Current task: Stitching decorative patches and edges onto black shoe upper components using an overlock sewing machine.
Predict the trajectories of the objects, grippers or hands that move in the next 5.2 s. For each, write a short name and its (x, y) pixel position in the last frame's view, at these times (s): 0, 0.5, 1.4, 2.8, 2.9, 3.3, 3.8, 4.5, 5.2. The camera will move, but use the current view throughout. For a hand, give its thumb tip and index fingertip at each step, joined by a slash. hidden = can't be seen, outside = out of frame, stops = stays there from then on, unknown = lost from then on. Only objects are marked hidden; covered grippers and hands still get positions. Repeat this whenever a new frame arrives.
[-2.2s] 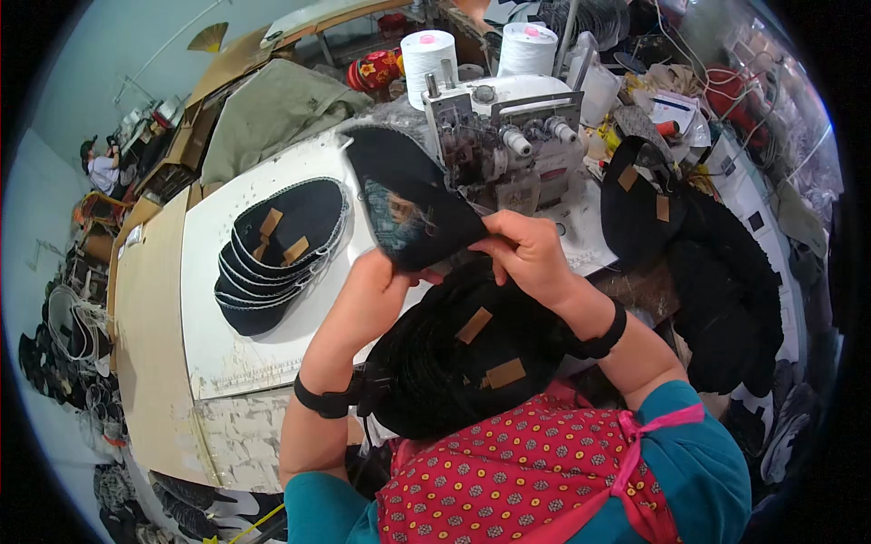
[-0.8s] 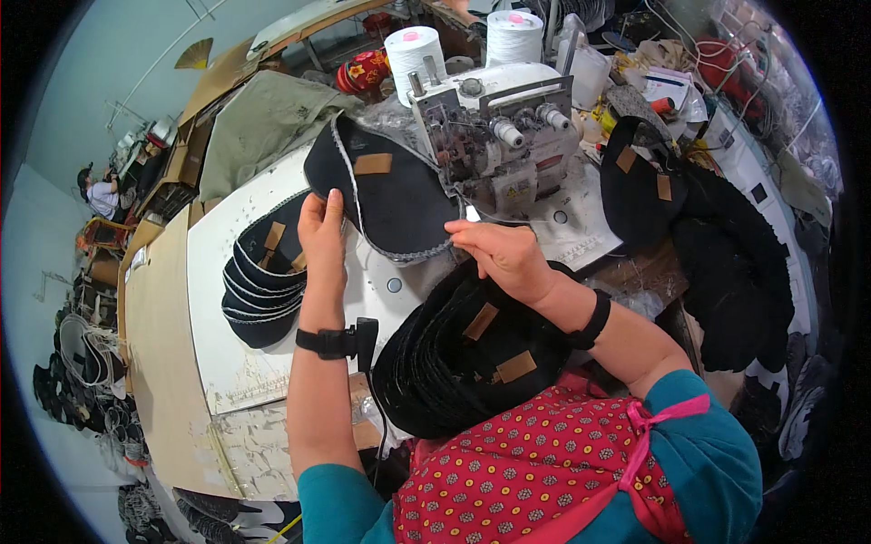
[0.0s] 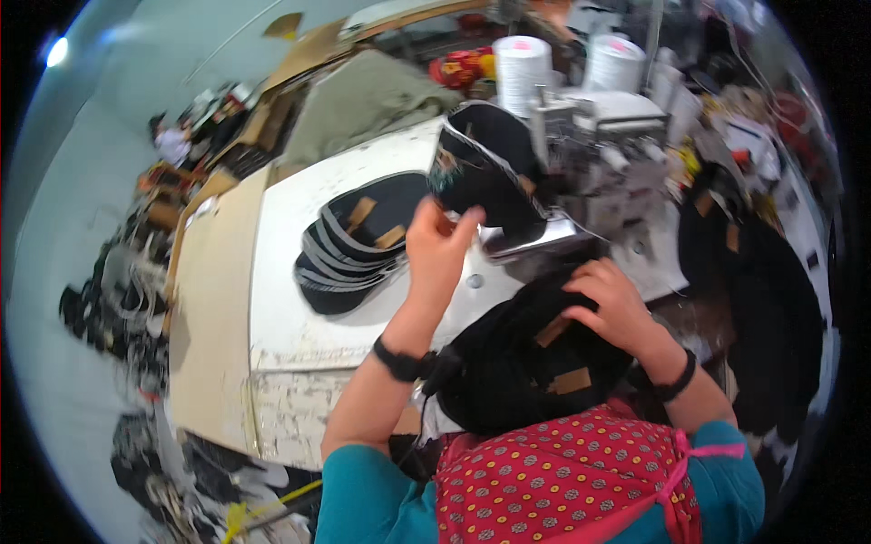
black shoe upper: (486, 166) (383, 165) (430, 198) (430, 198) (430, 198) (430, 198) (430, 198) (430, 198) hidden
black shoe upper: (555, 354) (587, 361) (492, 183) (576, 224) (574, 224) (505, 210) (490, 232) (490, 149) (396, 214)
left hand: (487, 224)/(460, 214) (409, 195)/(417, 181) (450, 171)/(449, 177) (521, 235)/(517, 197) (521, 240)/(519, 204) (442, 182)/(461, 176) (460, 241)/(466, 251) (492, 199)/(502, 158) (426, 209)/(425, 173)
right hand: (574, 308)/(576, 287) (636, 319)/(639, 311) (546, 261)/(546, 241) (568, 263)/(564, 237) (573, 263)/(567, 234) (563, 288)/(560, 276) (562, 250)/(562, 232) (621, 179)/(634, 188) (613, 175)/(634, 186)

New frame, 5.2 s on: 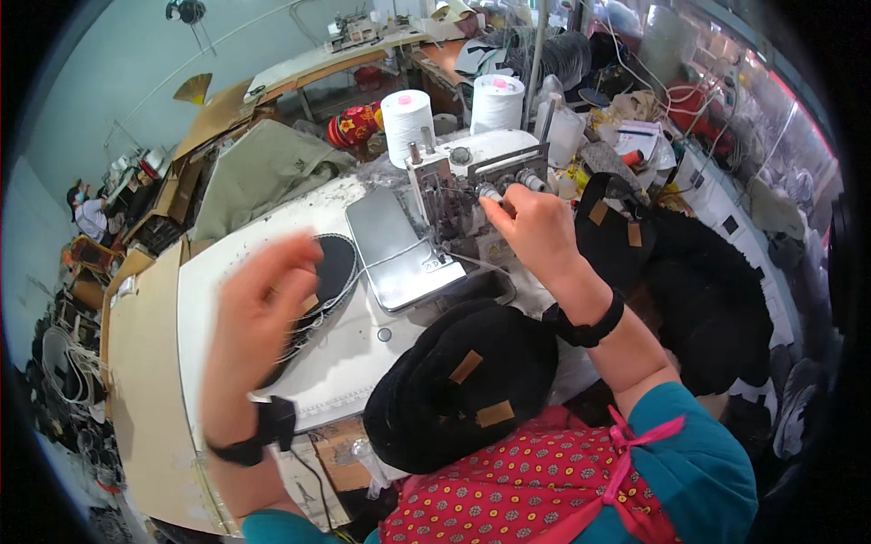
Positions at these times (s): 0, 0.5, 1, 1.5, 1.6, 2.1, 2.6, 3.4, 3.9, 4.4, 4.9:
black shoe upper: (479, 384) (479, 384) (479, 384) (479, 384) (479, 384) (479, 384) (510, 328) (376, 252) (386, 278) (413, 220) (429, 275)
left hand: (311, 280)/(307, 245) (121, 306)/(166, 227) (161, 303)/(175, 242) (302, 372)/(301, 342) (320, 354)/(320, 328) (385, 426)/(374, 402) (355, 418)/(345, 403) (330, 239)/(333, 243) (435, 312)/(430, 271) (386, 292)/(363, 249) (392, 275)/(398, 267)
right hand: (492, 210)/(514, 215) (477, 362)/(468, 328) (466, 368)/(442, 324) (468, 360)/(451, 331) (472, 360)/(455, 334) (467, 358)/(472, 333) (547, 290)/(550, 274) (444, 298)/(440, 281) (464, 281)/(454, 263) (447, 300)/(444, 285) (480, 300)/(469, 284)

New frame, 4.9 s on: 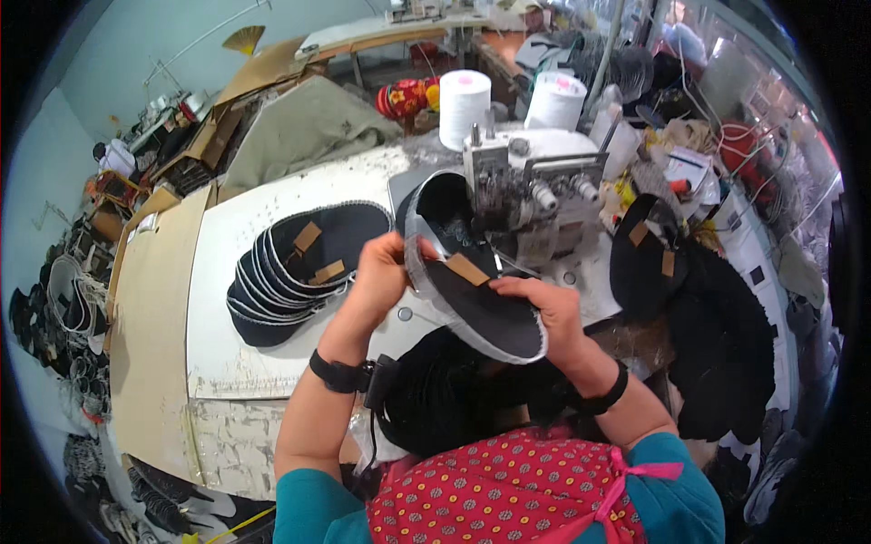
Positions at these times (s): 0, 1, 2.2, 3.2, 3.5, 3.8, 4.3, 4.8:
black shoe upper: (465, 272) (417, 274) (335, 244) (327, 250) stops
black shoe upper: (497, 394) (497, 394) (503, 385) (448, 262) (415, 235) (415, 273) (447, 237) (515, 242)
left hand: (425, 263)/(433, 256) (412, 306)/(415, 324) (327, 287)/(329, 279) (391, 227)/(408, 219) (373, 213)/(375, 220) (405, 297)/(402, 320) (424, 315)/(449, 293) (468, 273)/(462, 224)
right hand: (509, 305)/(501, 287) (496, 287)/(497, 269) (511, 353)/(511, 327) (492, 259)/(486, 255) (470, 302)/(468, 283) (494, 287)/(492, 266) (490, 307)/(485, 290) (499, 291)/(497, 285)

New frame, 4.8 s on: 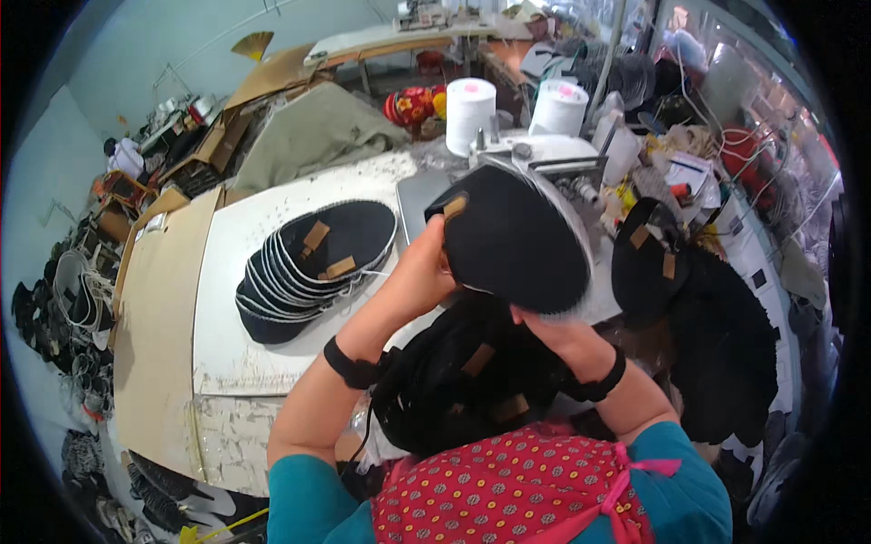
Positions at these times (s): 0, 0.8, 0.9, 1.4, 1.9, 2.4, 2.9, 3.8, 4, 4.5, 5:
black shoe upper: (514, 238) (427, 228) (422, 235) (442, 262) (368, 205) (344, 241) stops
black shoe upper: (493, 381) (493, 381) (493, 381) (493, 381) (493, 381) (455, 319) (430, 231) (449, 224) (456, 213) (468, 285) (428, 226)
left hand: (471, 272)/(466, 225) (374, 218)/(381, 222) (372, 228)/(380, 238) (478, 317)/(472, 289) (401, 227)/(423, 203) (379, 295)/(369, 275) (394, 213)/(395, 211) (426, 303)/(445, 293) (413, 272)/(411, 226) (423, 260)/(433, 263) (372, 214)/(381, 213)
right hand: (501, 289)/(499, 283) (485, 292)/(485, 279) (487, 287)/(488, 271) (515, 297)/(521, 285) (515, 349)/(517, 331) (501, 285)/(490, 267) (479, 291)/(479, 277) (501, 297)/(498, 282) (489, 287)/(490, 275) (502, 315)/(498, 294) (484, 299)/(484, 287)

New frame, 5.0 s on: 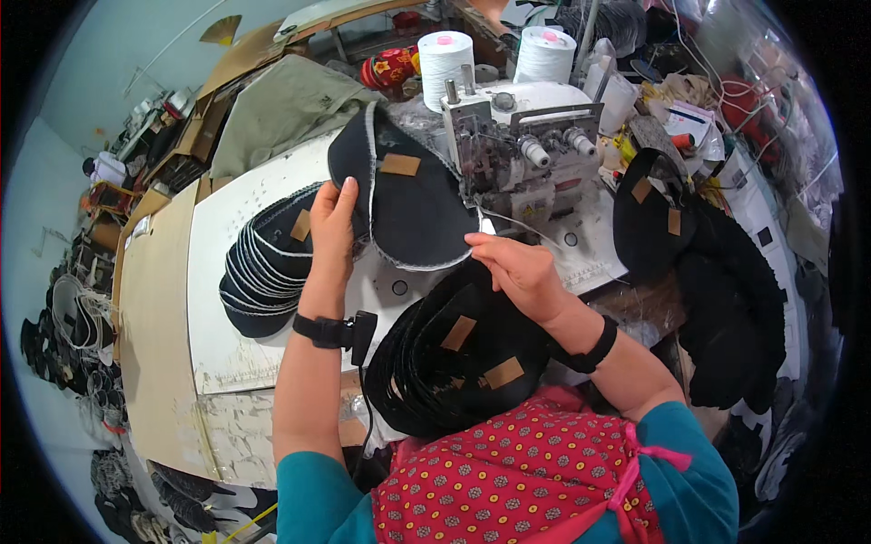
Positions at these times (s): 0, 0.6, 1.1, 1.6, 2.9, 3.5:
black shoe upper: (406, 190) (419, 222) (369, 147) (312, 220) stops
black shoe upper: (480, 354) (480, 354) (480, 354) (489, 348) (432, 215) (419, 237)
left hand: (350, 180)/(360, 178) (462, 285)/(460, 260) (365, 196)/(385, 171) (389, 293)/(380, 272) (376, 195)/(391, 190) (437, 282)/(447, 296)
right hand: (480, 264)/(478, 251) (515, 252)/(518, 236) (487, 339)/(474, 309) (534, 309)/(540, 295) (482, 221)/(484, 215) (496, 245)/(492, 230)

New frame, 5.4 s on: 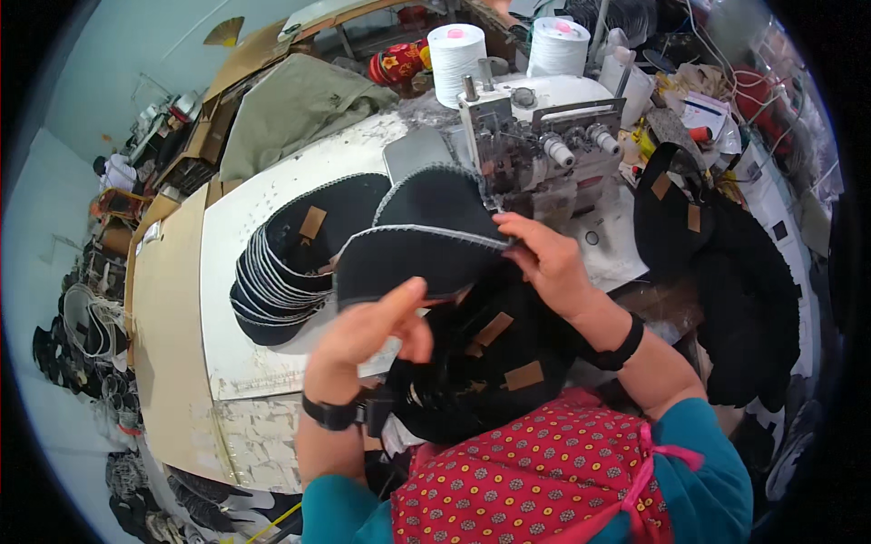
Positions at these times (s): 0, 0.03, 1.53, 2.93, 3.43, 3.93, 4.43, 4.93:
black shoe upper: (425, 238) (422, 244) (307, 244) (307, 244) (307, 244) (307, 244) (307, 244) hidden
black shoe upper: (506, 354) (506, 354) (423, 198) (499, 235) (425, 196) (419, 254) (388, 160) (331, 218)
black shoe upper: hidden hidden (500, 365) (500, 365) (500, 365) (500, 365) (500, 365) (461, 247)
left hand: (421, 288)/(426, 314) (439, 306)/(446, 327) (382, 183)/(381, 185) (459, 255)/(455, 218) (367, 180)/(382, 183) (459, 297)/(465, 329) (416, 191)/(435, 164) (395, 268)/(392, 253)
right hand: (510, 253)/(506, 228) (511, 252)/(507, 225) (489, 268)/(489, 247) (515, 284)/(505, 256) (503, 267)/(498, 256) (512, 251)/(513, 229) (515, 321)/(511, 311) (523, 236)/(509, 228)

